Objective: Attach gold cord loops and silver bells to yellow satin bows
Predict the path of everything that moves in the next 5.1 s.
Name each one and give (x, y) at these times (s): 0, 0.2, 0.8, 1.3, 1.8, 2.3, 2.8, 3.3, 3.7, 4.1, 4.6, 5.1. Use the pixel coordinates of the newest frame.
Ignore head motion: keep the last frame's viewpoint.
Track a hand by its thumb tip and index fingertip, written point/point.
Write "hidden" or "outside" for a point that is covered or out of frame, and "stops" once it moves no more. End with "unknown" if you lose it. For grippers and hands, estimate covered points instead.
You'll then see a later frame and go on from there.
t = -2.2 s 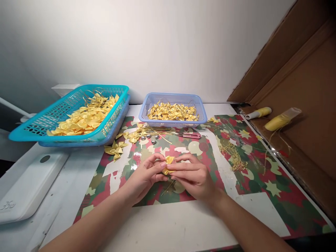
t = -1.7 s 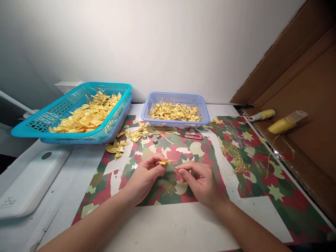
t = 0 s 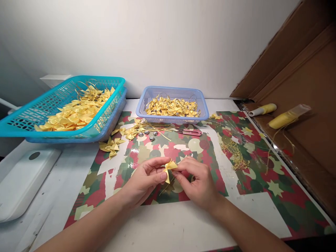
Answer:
gold cord: (166, 188) (166, 188) (165, 190) (166, 190) (166, 189) (167, 187) (167, 186) (166, 186) (166, 186) (168, 185) (166, 185) (201, 155)
right hand: (177, 171)/(172, 178) (177, 171)/(172, 177) (175, 172)/(172, 180) (173, 174)/(171, 182) (172, 170)/(170, 176) (176, 167)/(172, 168) (176, 166)/(172, 164) (173, 167)/(170, 166) (169, 166)/(166, 167) (170, 163)/(167, 169) (177, 158)/(174, 164) (258, 137)/(260, 140)

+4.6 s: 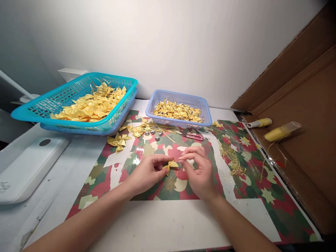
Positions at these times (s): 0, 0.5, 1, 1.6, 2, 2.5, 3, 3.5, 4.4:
yellow satin bow: (171, 166) (170, 165) (167, 158) (167, 158) (167, 158) (167, 158) (167, 158) (173, 157) (178, 162)
gold cord: (172, 181) (206, 156) (186, 157) (183, 158) (185, 161) (179, 161) (184, 160) (192, 163) (182, 169)
silver bell: (158, 138) (158, 138) (156, 138) (177, 155) (180, 162) (177, 164) (189, 171) hidden hidden
left hand: (170, 169)/(175, 159) (169, 169)/(174, 160) (157, 144)/(158, 137) (177, 155)/(182, 153) (181, 161)/(186, 161) (176, 159)/(180, 161) (173, 158)/(166, 155) (176, 160)/(173, 162) (180, 162)/(172, 166)
right hand: (183, 157)/(180, 162) (257, 143)/(258, 145) (206, 153)/(205, 152) (183, 159)/(186, 155) (183, 159)/(189, 159) (179, 164)/(176, 162) (190, 159)/(186, 162) (206, 163)/(204, 169) (185, 162)/(186, 173)

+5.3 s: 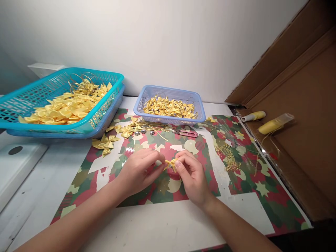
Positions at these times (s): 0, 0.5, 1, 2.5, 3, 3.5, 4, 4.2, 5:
gold cord: (177, 173) (175, 172) (173, 169) (171, 170) (171, 170) (171, 169) (173, 175) (172, 170) (193, 158)
left hand: (163, 162)/(163, 167) (162, 159)/(161, 164) (168, 161)/(163, 165) (164, 165)/(163, 171) (163, 166)/(162, 173) (165, 169)/(166, 179) (162, 165)/(163, 170) (164, 165)/(165, 175) (166, 163)/(172, 164)
right hand: (177, 160)/(178, 174) (177, 161)/(177, 174) (176, 163)/(177, 174) (176, 166)/(175, 176) (175, 165)/(175, 176) (175, 165)/(173, 176) (169, 169)/(176, 164) (170, 166)/(173, 164) (219, 138)/(215, 143)

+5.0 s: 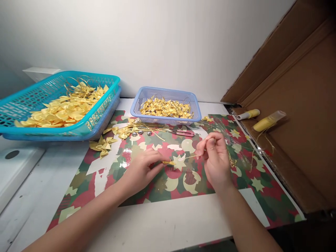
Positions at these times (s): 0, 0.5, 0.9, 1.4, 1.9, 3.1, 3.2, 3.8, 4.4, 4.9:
yellow satin bow: (169, 164) (168, 171) (167, 162) (168, 165) (166, 164) (152, 191) (152, 195) (159, 191) (158, 196) (158, 196)
gold cord: (189, 157) (195, 154) (176, 166) (180, 176) (180, 177) (163, 159) (165, 158) (163, 152) (163, 160) (164, 163)
silver bell: hidden hidden (169, 168) (169, 170) (166, 168) hidden hidden hidden (158, 201) (158, 201)
left hand: (163, 162)/(169, 163) (167, 169)/(165, 175) (169, 162)/(166, 162) (166, 166)/(168, 161) (169, 171)/(169, 166) (140, 191)/(151, 188) (141, 199)/(156, 186) (154, 197)/(160, 194) (149, 172)/(152, 166) (149, 130)/(149, 123)
right hand: (212, 137)/(209, 141) (226, 127)/(225, 133) (172, 161)/(178, 158) (170, 168)/(171, 169) (168, 166)/(172, 167) (170, 126)/(167, 128) (170, 124)/(166, 125) (160, 115)/(157, 118) (162, 126)/(164, 125) (170, 135)/(167, 138)

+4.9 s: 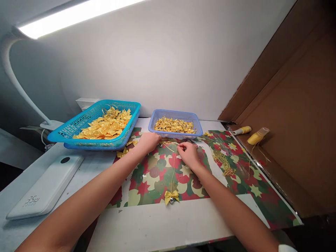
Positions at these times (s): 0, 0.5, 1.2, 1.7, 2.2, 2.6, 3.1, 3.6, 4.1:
gold cord: (174, 170) (174, 175) (173, 174) (173, 175) (173, 163) (174, 162) stops
gold wire tie: (162, 142) (170, 146) (172, 160) (171, 171) (170, 174) (171, 175) (171, 176) (170, 180) (171, 180)
left hand: (161, 142)/(161, 137) (166, 150)/(162, 156) (168, 168)/(166, 175) (167, 168)/(167, 165) (167, 170)/(169, 168) (169, 170)/(168, 168) (168, 169)/(170, 171) (168, 172)/(168, 177) (169, 173)/(169, 180)
right hand: (179, 147)/(176, 149) (175, 152)/(171, 146) (177, 161)/(175, 163) (173, 165)/(174, 166) (173, 165)/(173, 167) (173, 165)/(173, 166) (171, 167)/(171, 167) (174, 173)/(174, 178) (174, 174)/(176, 181)

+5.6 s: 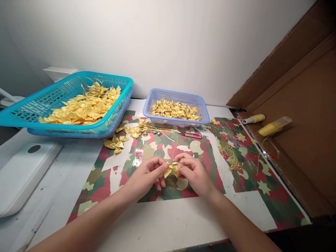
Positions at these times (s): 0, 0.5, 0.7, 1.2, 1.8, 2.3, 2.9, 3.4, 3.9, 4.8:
yellow satin bow: (172, 170) (170, 170) (170, 170) (168, 170) (168, 168) (165, 172) (163, 171) (159, 163) (156, 159) (164, 167)
gold cord: (174, 153) (176, 152) (176, 153) (176, 152) (175, 153) (175, 156) (173, 174) (192, 159) (188, 148) (172, 162)
gold wire tie: (173, 165) (172, 168) (172, 168) (171, 172) (167, 172) (167, 172) (165, 173) (159, 161) (156, 157) (165, 165)
left hand: (172, 164)/(166, 172) (172, 166)/(167, 165) (172, 169)/(167, 168) (174, 174)/(165, 178) (169, 170)/(159, 178) (165, 173)/(154, 180) (161, 171)/(158, 177) (160, 160)/(153, 169) (158, 155)/(152, 165) (163, 166)/(154, 175)
right hand: (178, 168)/(181, 177) (175, 170)/(179, 177) (175, 170)/(179, 177) (172, 172)/(177, 179) (173, 172)/(177, 182) (173, 168)/(172, 174) (180, 170)/(187, 181) (225, 155)/(227, 165) (213, 141)/(214, 145) (182, 155)/(180, 163)

